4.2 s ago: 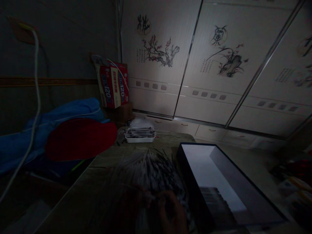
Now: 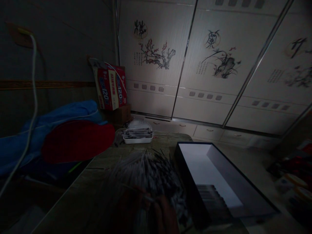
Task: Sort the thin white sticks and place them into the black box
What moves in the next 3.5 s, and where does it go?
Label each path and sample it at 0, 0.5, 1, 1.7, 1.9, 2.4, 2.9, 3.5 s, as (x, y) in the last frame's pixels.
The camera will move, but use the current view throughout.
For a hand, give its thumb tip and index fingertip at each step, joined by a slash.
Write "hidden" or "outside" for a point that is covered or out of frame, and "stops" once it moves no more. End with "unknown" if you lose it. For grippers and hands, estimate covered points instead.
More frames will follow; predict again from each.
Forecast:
thin white stick: (145, 196) (142, 196) (187, 178) (196, 178) (194, 178) (193, 177) (192, 176) (190, 176)
right hand: (156, 207)/(152, 202) (155, 209)/(153, 196) (182, 190)/(178, 188) (189, 190)/(183, 187) (188, 190)/(183, 186) (187, 189)/(182, 187) stops

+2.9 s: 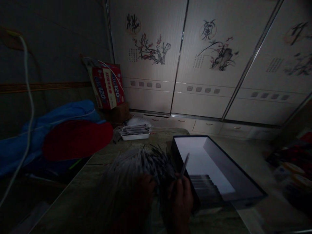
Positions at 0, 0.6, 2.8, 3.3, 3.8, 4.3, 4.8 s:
thin white stick: (184, 167) (183, 167) hidden (147, 182) (200, 157) (193, 163) (190, 164)
left hand: (150, 192)/(156, 188) (161, 201)/(163, 199) unknown

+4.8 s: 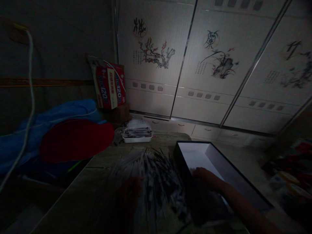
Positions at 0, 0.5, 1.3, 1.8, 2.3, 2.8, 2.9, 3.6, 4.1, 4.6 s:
thin white stick: hidden hidden hidden (136, 182) (134, 183) (129, 179) (129, 179) (138, 180) (133, 179) (134, 179)
left hand: (139, 180)/(143, 180) (131, 179)/(135, 181) (131, 179)/(136, 182) (140, 177)/(142, 183) (130, 173)/(134, 177) (125, 171)/(131, 175) (126, 171)/(132, 176) (145, 182)/(147, 185) (133, 176)/(131, 175) unknown
right hand: (199, 178)/(195, 180) (181, 181)/(177, 177) (146, 203)/(143, 205) (148, 196)/(147, 203) (166, 189)/(162, 188) (157, 203)/(155, 203) (156, 204)/(154, 205) (157, 198)/(156, 196) (174, 187)/(171, 188) (169, 201)/(160, 198)

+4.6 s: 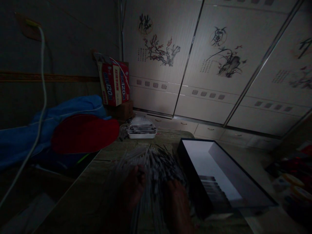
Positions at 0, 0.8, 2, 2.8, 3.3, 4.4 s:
thin white stick: (141, 171) (143, 172) (150, 175) (154, 178) (153, 176) (154, 179)
right hand: (173, 194)/(165, 190) (171, 195)/(163, 186) (168, 186)/(166, 186) (169, 185)/(168, 186) (168, 185)/(165, 186) (165, 195)/(165, 188)

